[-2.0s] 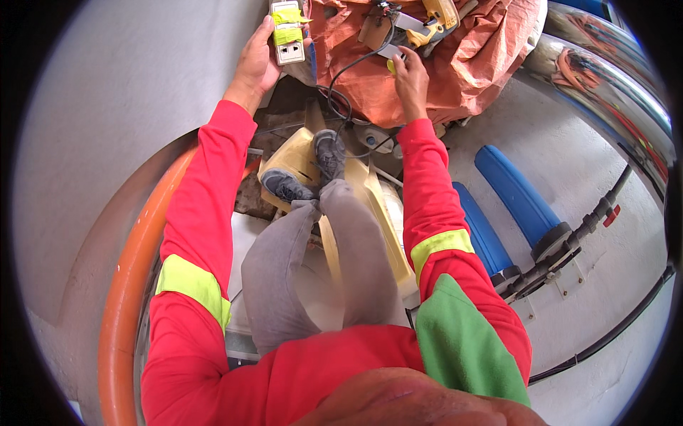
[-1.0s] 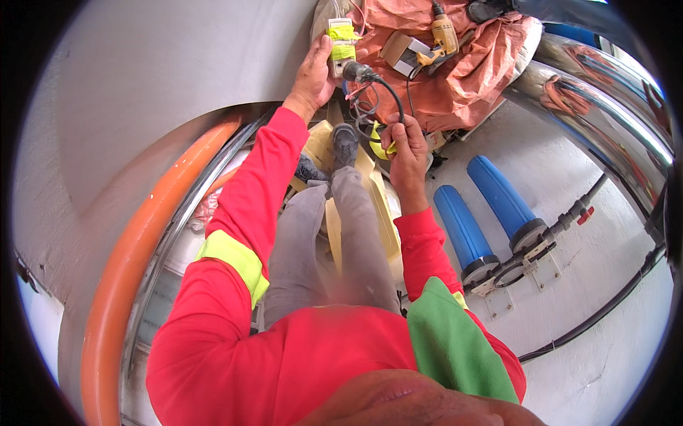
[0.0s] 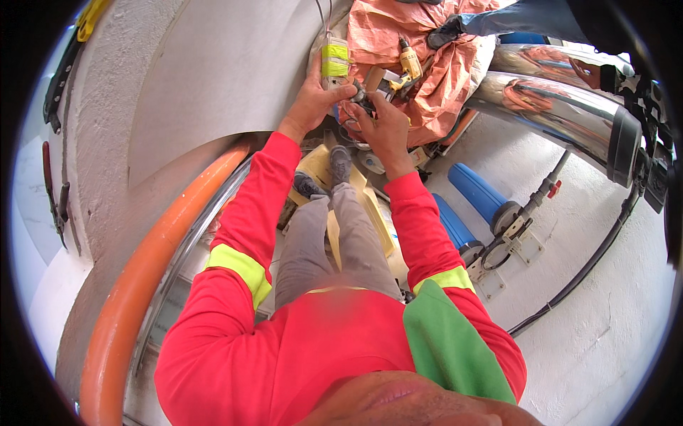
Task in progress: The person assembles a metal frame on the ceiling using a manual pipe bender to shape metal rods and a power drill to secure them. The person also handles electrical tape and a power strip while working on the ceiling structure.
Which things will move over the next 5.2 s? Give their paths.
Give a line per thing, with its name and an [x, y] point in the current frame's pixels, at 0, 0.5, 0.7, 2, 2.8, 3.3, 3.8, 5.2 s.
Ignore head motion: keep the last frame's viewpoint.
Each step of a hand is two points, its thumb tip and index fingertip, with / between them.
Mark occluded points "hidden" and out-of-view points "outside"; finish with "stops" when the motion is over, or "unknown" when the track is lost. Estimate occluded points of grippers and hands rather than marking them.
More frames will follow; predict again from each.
white power strip with yellow tape bands: [335, 62] [332, 53] [330, 51] [322, 40] [298, 7] [319, 52] [324, 50] [337, 59]
black power cord with plug: [360, 95] [363, 93] [363, 91] [359, 74] [341, 37] [344, 80] [340, 88] [335, 90]
strip of yellow tape: [373, 131] [377, 116] [410, 112] hidden hidden hidden [376, 138] [364, 143]
left hand: [354, 88]/[337, 49] [367, 74]/[333, 42] [367, 69]/[328, 37] [368, 58]/[316, 28] [348, 22]/outside [302, 49]/[321, 33] [306, 52]/[319, 32] [344, 99]/[332, 62]
right hand: [353, 108]/[366, 96] [362, 101]/[367, 94] [365, 100]/[370, 93] [361, 87]/[369, 85] [361, 123]/[368, 108] [351, 98]/[360, 77] [353, 99]/[346, 103] [350, 99]/[342, 107]

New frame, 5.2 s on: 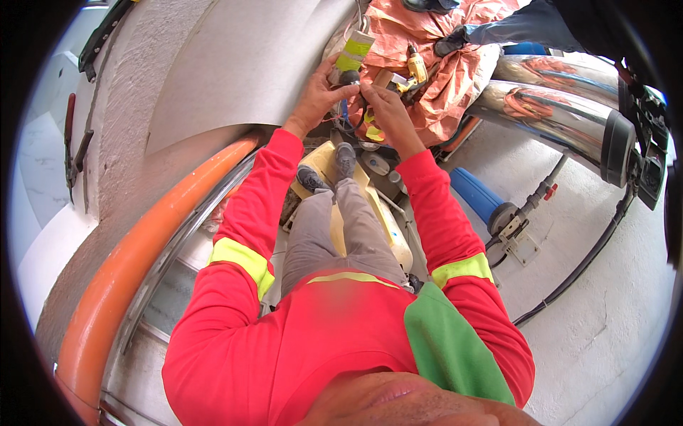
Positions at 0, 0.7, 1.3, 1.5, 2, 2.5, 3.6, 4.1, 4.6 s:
white power strip with yellow tape bands: [353, 53] [351, 69] [361, 60] [354, 55] [354, 53] [356, 55] [336, 42] [335, 41] [362, 53]
black power cord with plug: [350, 80] [346, 86] [350, 86] [345, 85] [357, 95] [356, 97] [345, 82] stops
strip of yellow tape: [372, 128] [369, 103] [379, 98] [375, 92] [365, 79] [361, 85] [358, 71] [363, 76] [356, 73]
left hand: [357, 87]/[348, 56] [357, 97]/[345, 63] [363, 94]/[352, 75] [355, 88]/[354, 76] [358, 78]/[358, 74] [353, 76]/[354, 74] [332, 56]/[332, 57] [332, 57]/[333, 57] [347, 66]/[349, 66]
right hand: [363, 88]/[355, 95] [359, 82]/[360, 56] [373, 82]/[378, 66] [373, 86]/[377, 68] [369, 89]/[372, 68] [372, 94]/[369, 69] [379, 86]/[381, 77] [387, 97]/[390, 90] [355, 76]/[357, 70]

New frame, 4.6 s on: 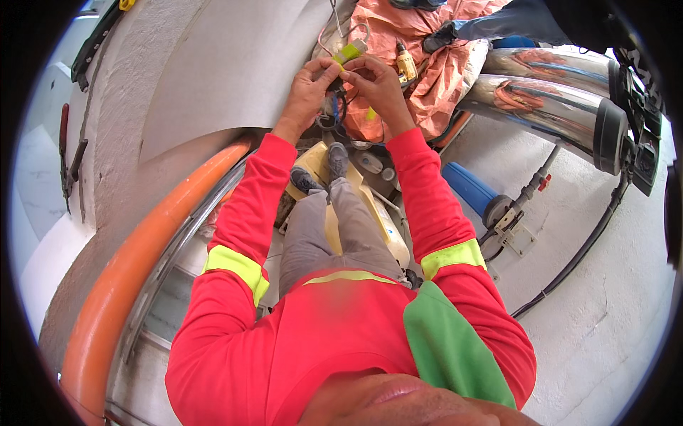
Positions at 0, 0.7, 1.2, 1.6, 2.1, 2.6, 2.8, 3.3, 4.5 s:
white power strip with yellow tape bands: [349, 52] [340, 61] [342, 62] [334, 58] [328, 56] [344, 66] [351, 79] [344, 83] [334, 108]
black power cord with plug: [335, 87] [341, 101] [339, 100] [324, 88] [313, 88] [324, 100] [329, 108] [323, 110] hidden
strip of yellow tape: [344, 72] [370, 111] [376, 123] [354, 89] [360, 100] [347, 98] [336, 98] [328, 100] [305, 85]
left hand: [335, 66]/[337, 66] [338, 88]/[332, 59] [332, 76]/[330, 61] [313, 70]/[314, 63] [306, 66]/[308, 60] [316, 75]/[322, 71] [323, 84]/[329, 80] [321, 89]/[322, 81] [329, 111]/[294, 82]
right hand: [343, 76]/[345, 70] [347, 78]/[346, 80] [340, 83]/[345, 80] [360, 93]/[357, 91] [366, 94]/[360, 99] [357, 99]/[355, 100] [344, 91]/[342, 87] [339, 81]/[336, 68] [298, 81]/[307, 87]

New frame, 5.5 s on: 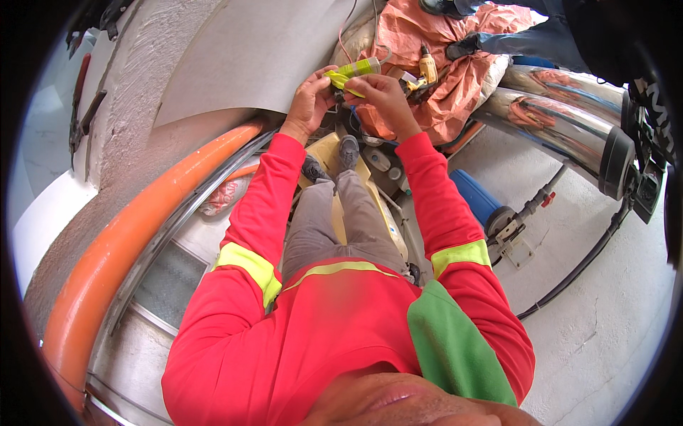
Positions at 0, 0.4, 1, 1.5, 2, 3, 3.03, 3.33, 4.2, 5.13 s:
white power strip with yellow tape bands: [356, 70] [355, 66] [348, 63] [350, 64] [327, 49] [343, 69] [344, 69] [341, 71] [379, 55] [406, 77]
yellow power drill: [428, 68] [428, 68] [428, 68] [428, 68] [428, 68] [428, 68] [428, 68] [428, 68] [426, 76] [407, 141]
black power cord with plug: [338, 98] [340, 98] [344, 99] [337, 106] [320, 84] [332, 108] [332, 109] [348, 98] [374, 83] hidden
strip of yellow tape: [344, 83] [343, 82] [345, 83] [348, 81] [334, 68] [349, 91] [349, 91] [348, 87] hidden hidden
left hand: [329, 75]/[334, 68] [328, 69]/[332, 66] [348, 80]/[344, 69] [345, 79]/[355, 80] [320, 58]/[341, 59] [332, 77]/[350, 77] [334, 78]/[351, 78] [351, 91]/[358, 83] [393, 59]/[386, 55] [401, 128]/[398, 121]
right hand: [355, 83]/[347, 84] [355, 89]/[354, 86] [356, 87]/[357, 85] [353, 88]/[352, 88] [371, 90]/[372, 90] [351, 92]/[353, 87] [351, 91]/[351, 84] [354, 94]/[347, 83] [412, 90]/[409, 93] [391, 175]/[393, 156]

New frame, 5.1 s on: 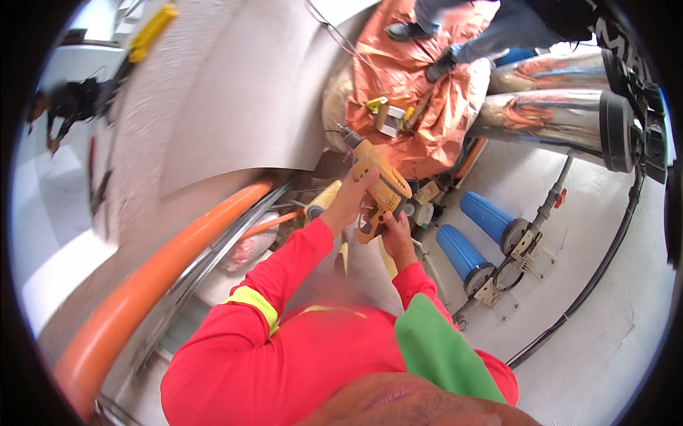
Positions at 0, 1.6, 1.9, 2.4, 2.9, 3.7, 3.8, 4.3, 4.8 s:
yellow power drill: [379, 179] hidden hidden [217, 311] [282, 270] [282, 245] [261, 250] [184, 413] outside
black power cord with plug: hidden [193, 169] [280, 211] [396, 186] hidden hidden hidden hidden hidden
right hand: [378, 215]/[379, 196] [523, 119]/[507, 107] unknown

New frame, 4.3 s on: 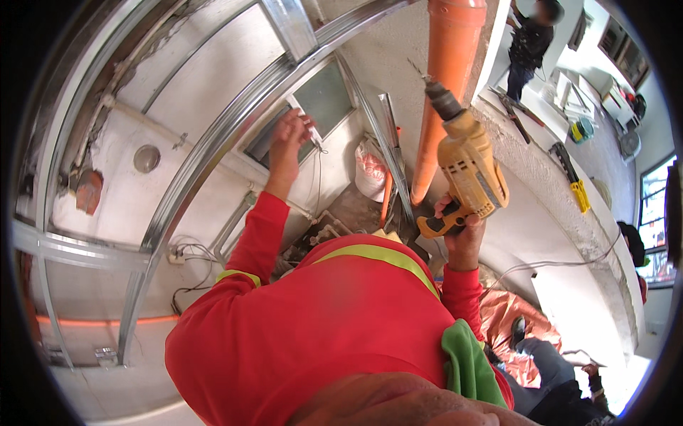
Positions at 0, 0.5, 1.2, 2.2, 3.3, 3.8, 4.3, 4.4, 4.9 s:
yellow power drill: [470, 168] [458, 131] [428, 150] [414, 137] [411, 137] [408, 137] [404, 137] [410, 139] [444, 149]
left hand: [297, 121]/[300, 112] [197, 24]/[223, 12] [322, 10]/[339, 25] [293, 13]/[303, 8] outside [287, 1]/outside outside outside outside
right hand: [477, 222]/[455, 187] [473, 204]/[454, 149] [435, 207]/[441, 172] [419, 197]/[432, 157] [416, 199]/[429, 162] [409, 196]/[420, 164] [406, 197]/[420, 164] [411, 195]/[423, 166] [451, 202]/[451, 171]

